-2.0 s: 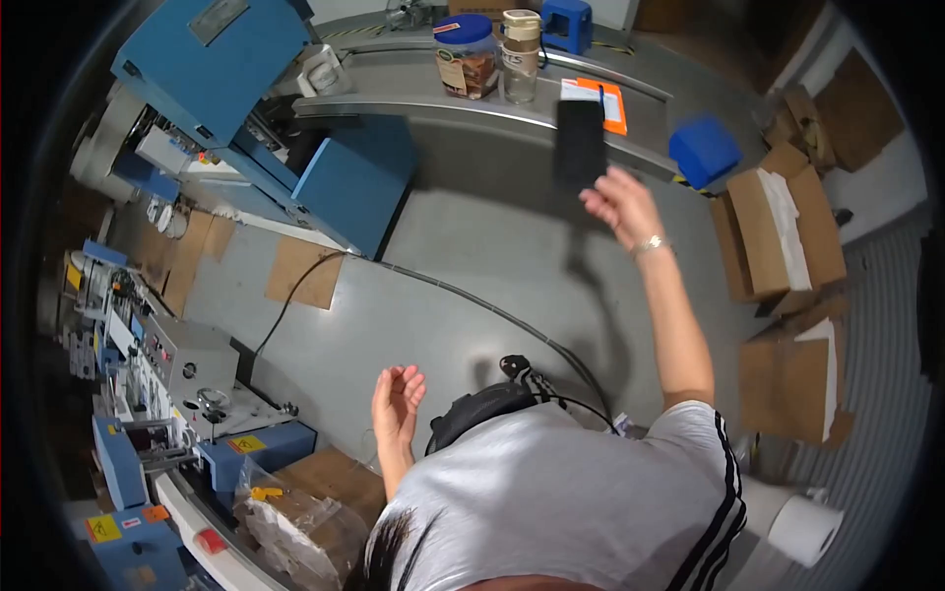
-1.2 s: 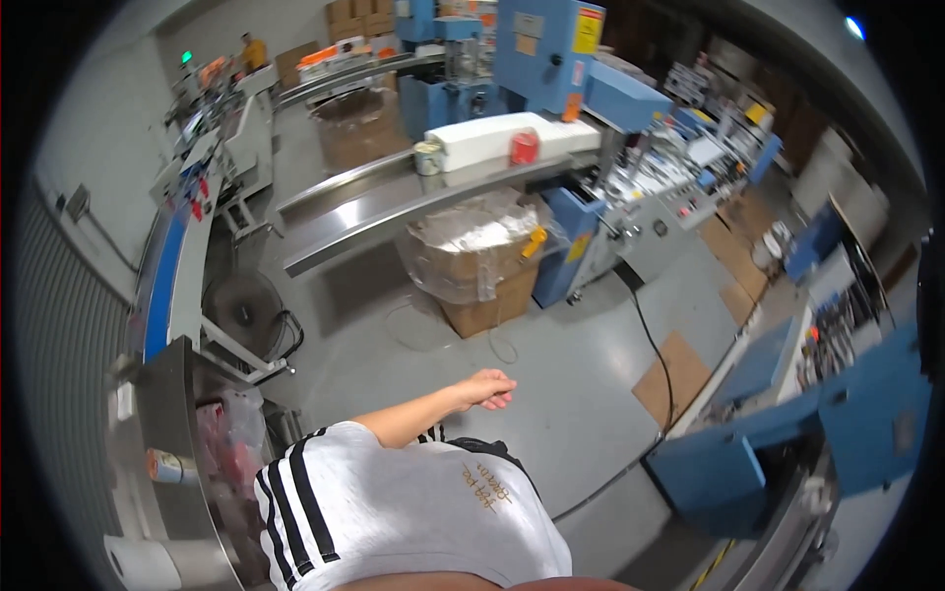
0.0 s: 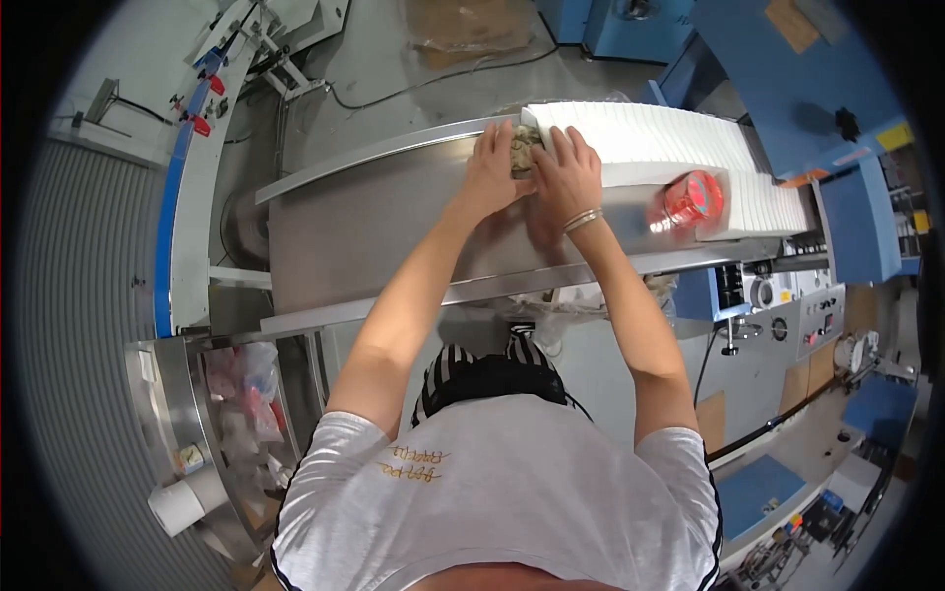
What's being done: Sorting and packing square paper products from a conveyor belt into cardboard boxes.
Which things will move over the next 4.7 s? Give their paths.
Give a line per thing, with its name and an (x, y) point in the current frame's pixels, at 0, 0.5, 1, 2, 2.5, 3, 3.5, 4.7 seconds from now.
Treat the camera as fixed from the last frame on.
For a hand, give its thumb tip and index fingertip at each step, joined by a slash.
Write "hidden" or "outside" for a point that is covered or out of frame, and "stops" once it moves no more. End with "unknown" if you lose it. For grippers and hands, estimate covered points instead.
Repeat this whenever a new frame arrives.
tin can with beige filling: (523, 151) (475, 197) stops
thin bundle of white square napkins: hidden hidden (540, 151) (545, 150) (478, 84) (370, 117) (309, 108) (351, 102)
left hand: (529, 179)/(503, 126) (552, 122)/(531, 131) (565, 127)/(547, 135) (552, 144)/(541, 143) (460, 95)/(461, 81) (350, 127)/(357, 110) (298, 113)/(292, 109) (330, 118)/(334, 103)
right hand: (537, 168)/(533, 147) (560, 173)/(554, 154) (583, 189)/(576, 165) (569, 154)/(565, 135) (567, 144)/(567, 122) (571, 162)/(571, 138) (569, 154)/(569, 131) (565, 158)/(562, 135)

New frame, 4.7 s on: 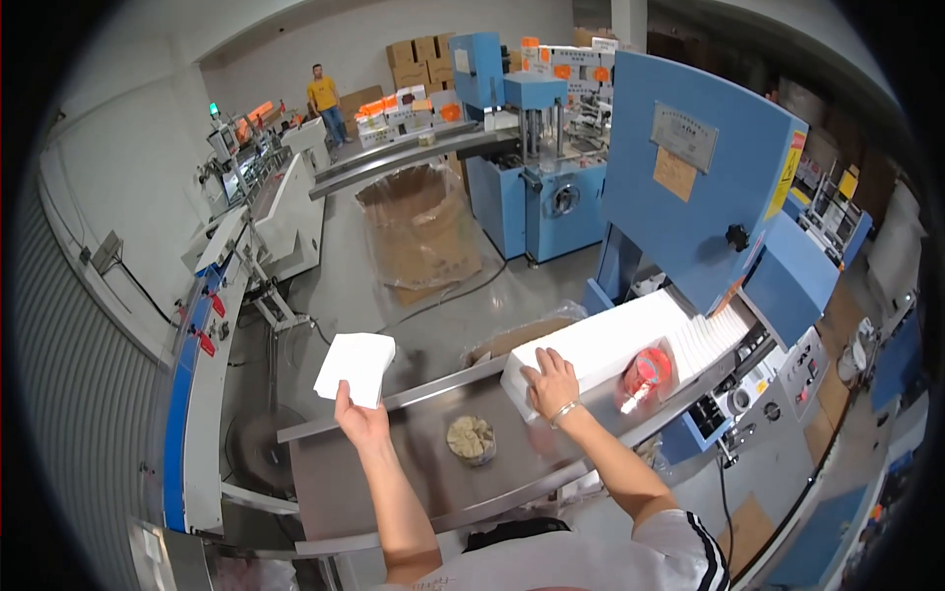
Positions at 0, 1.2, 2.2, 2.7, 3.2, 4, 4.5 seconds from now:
thin bundle of white square napkins: (356, 368) (387, 403) (393, 394) (393, 409) (344, 415) (303, 425) (286, 413)
left hand: (342, 382)/(341, 367) (383, 413)/(371, 395) (374, 410)/(378, 391) (380, 421)/(376, 405) (338, 441)/(335, 424) (302, 436)/(294, 424) (305, 421)/(289, 413)

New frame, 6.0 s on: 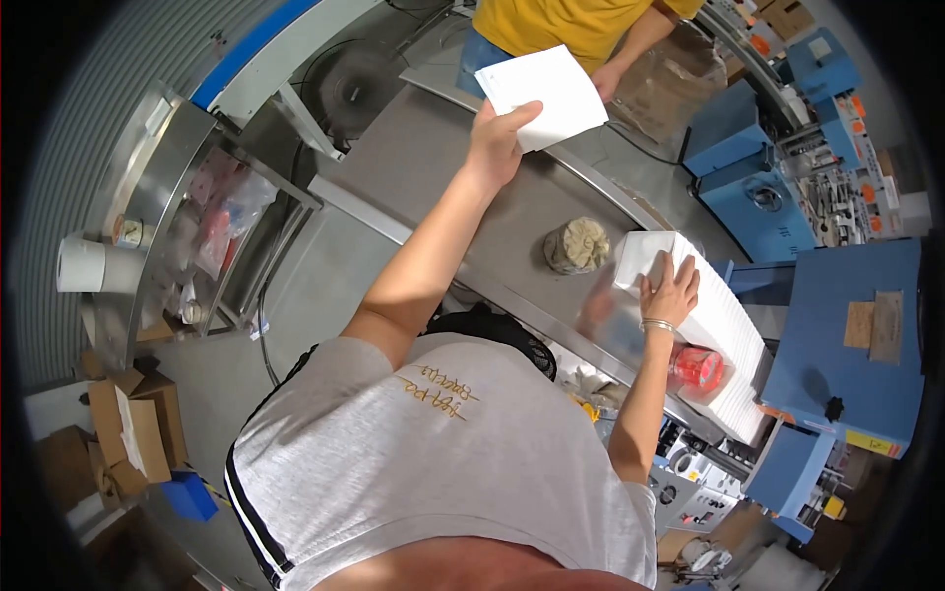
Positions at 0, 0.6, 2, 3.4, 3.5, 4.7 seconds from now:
thin bundle of white square napkins: (542, 98) (538, 111) (605, 184) (620, 218) (620, 218) (619, 201)
left hand: (534, 104)/(530, 82) (517, 110)/(522, 96) (589, 178)/(593, 166) (600, 180)/(613, 195) (598, 181)/(611, 197) (590, 205)/(602, 210)
right hand: (646, 282)/(668, 254) (636, 279)/(660, 256) (655, 223)/(655, 216) (672, 157)/(666, 159) (675, 156)/(666, 159) (662, 171)/(661, 162)

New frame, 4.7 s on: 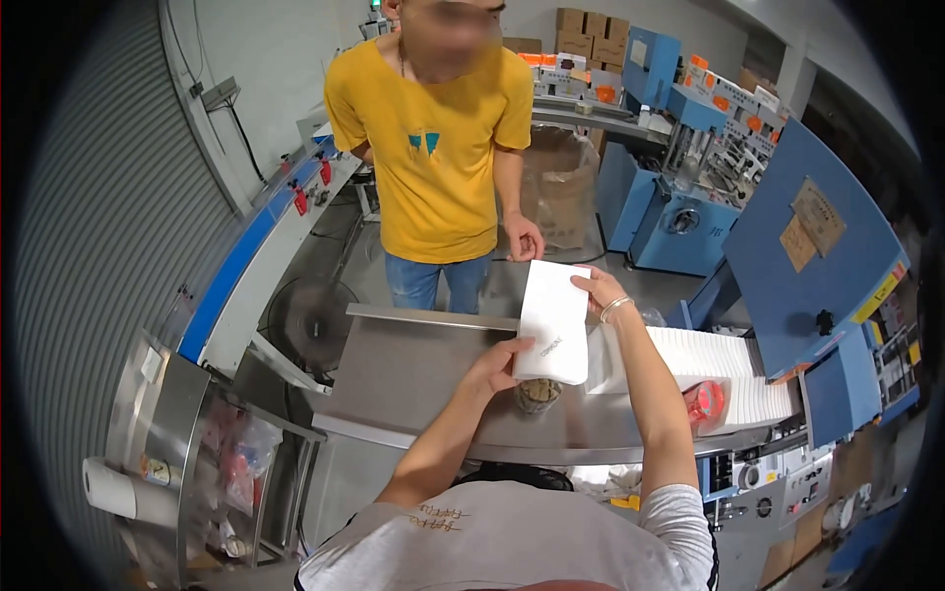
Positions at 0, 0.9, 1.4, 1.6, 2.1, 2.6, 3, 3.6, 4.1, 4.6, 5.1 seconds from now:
thin bundle of white square napkins: (555, 322) (563, 322) (570, 309) (568, 332) (570, 350) (574, 304) (574, 317) (582, 332) (590, 343) hidden hidden
left hand: (532, 340)/(546, 337) (542, 344)/(554, 341) (544, 320)/(554, 319) (541, 317)/(558, 318) (549, 334)/(558, 333) (572, 324)/(561, 307) (573, 336)/(560, 326) (588, 339)/(581, 332) (607, 325)/(596, 334) (602, 329)/(597, 337) (598, 335)/(591, 338)
right hand: (574, 276)/(571, 269) (580, 285)/(581, 272) (595, 283)/(596, 265) (599, 334)/(596, 310) (585, 394)/(591, 356) (597, 422)/(601, 407) (609, 431)/(610, 418) (600, 419)/(602, 405) (618, 425)/(620, 412) (690, 398)/(700, 382) (700, 397)/(709, 384)

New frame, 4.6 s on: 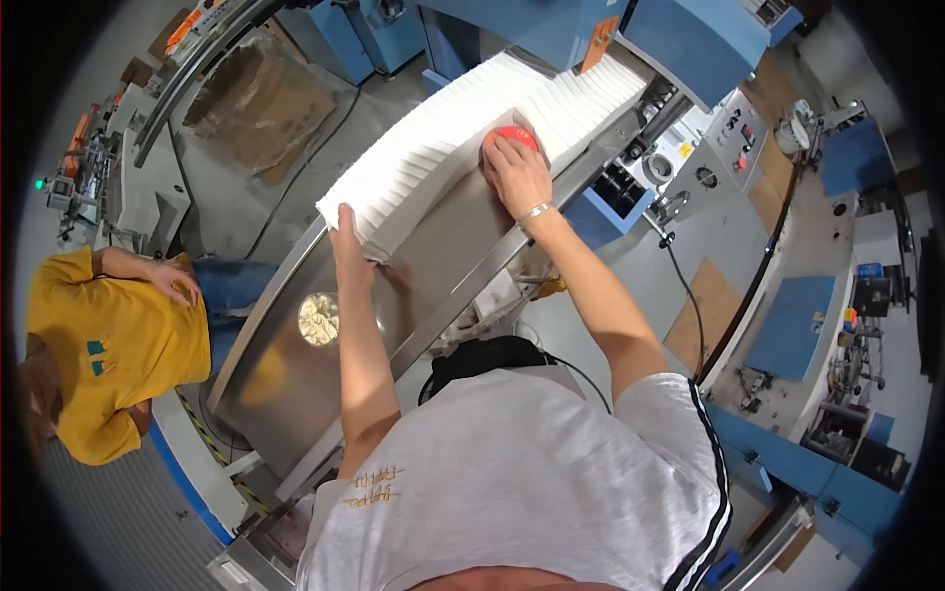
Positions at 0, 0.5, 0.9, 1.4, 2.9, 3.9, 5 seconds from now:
red can: (509, 146) (498, 162) stops
long stack of white square napkins: (416, 158) (416, 158) (408, 169) (407, 171) (401, 173) (410, 161) (376, 182)
left hand: (337, 207)/(353, 207) (335, 221)/(346, 217) (327, 229)/(343, 223) (325, 231)/(345, 222) (328, 230)/(347, 223) (396, 173)/(377, 162) (353, 249)/(327, 225)
right hand: (494, 167)/(489, 144) (501, 160)/(498, 139) (505, 68)/(506, 64) (488, 77)/(497, 74) (476, 82)/(479, 82) (182, 300)/(173, 300) (458, 112)/(462, 109)

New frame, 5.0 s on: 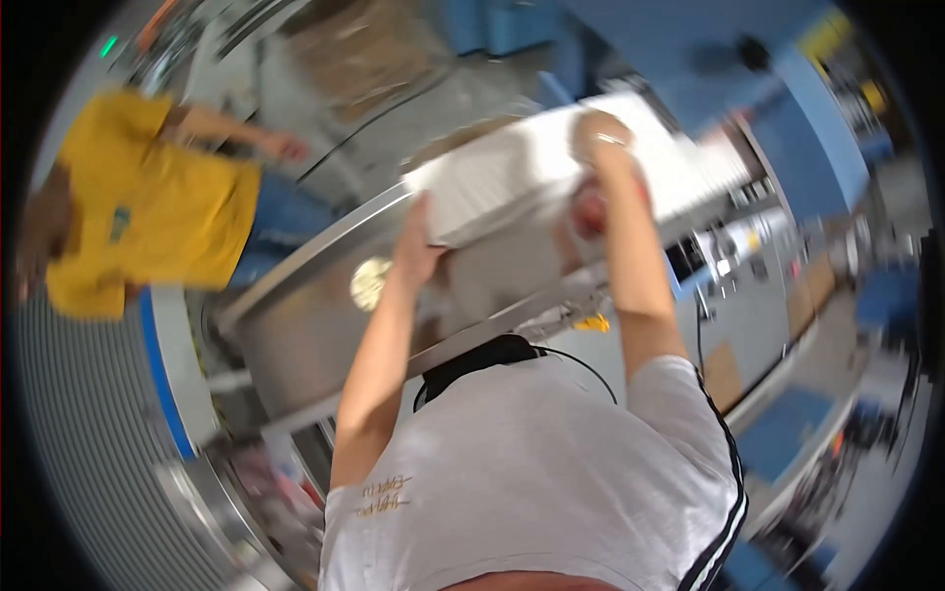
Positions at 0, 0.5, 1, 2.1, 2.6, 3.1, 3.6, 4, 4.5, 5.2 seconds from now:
long stack of white square napkins: (499, 174) (506, 180) (504, 178) (497, 195) (498, 198) (497, 199) (505, 196) (502, 219) (488, 231) (409, 383)
left hand: (452, 228)/(432, 192) (441, 183)/(454, 191) (444, 179)/(455, 189) (425, 198)/(439, 203) (441, 206)/(430, 215) (468, 213)/(453, 199) (474, 230)/(429, 189) (479, 266)/(428, 210) (469, 295)/(422, 245) (421, 452)/(384, 429)
right hand: (589, 138)/(592, 136) (565, 126)/(577, 137) (556, 126)/(573, 136) (560, 142)/(587, 154) (547, 169)/(577, 158) (540, 202)/(540, 182) (562, 216)/(570, 181) (573, 243)/(575, 208) (570, 263)/(573, 224) (496, 396)/(483, 337)

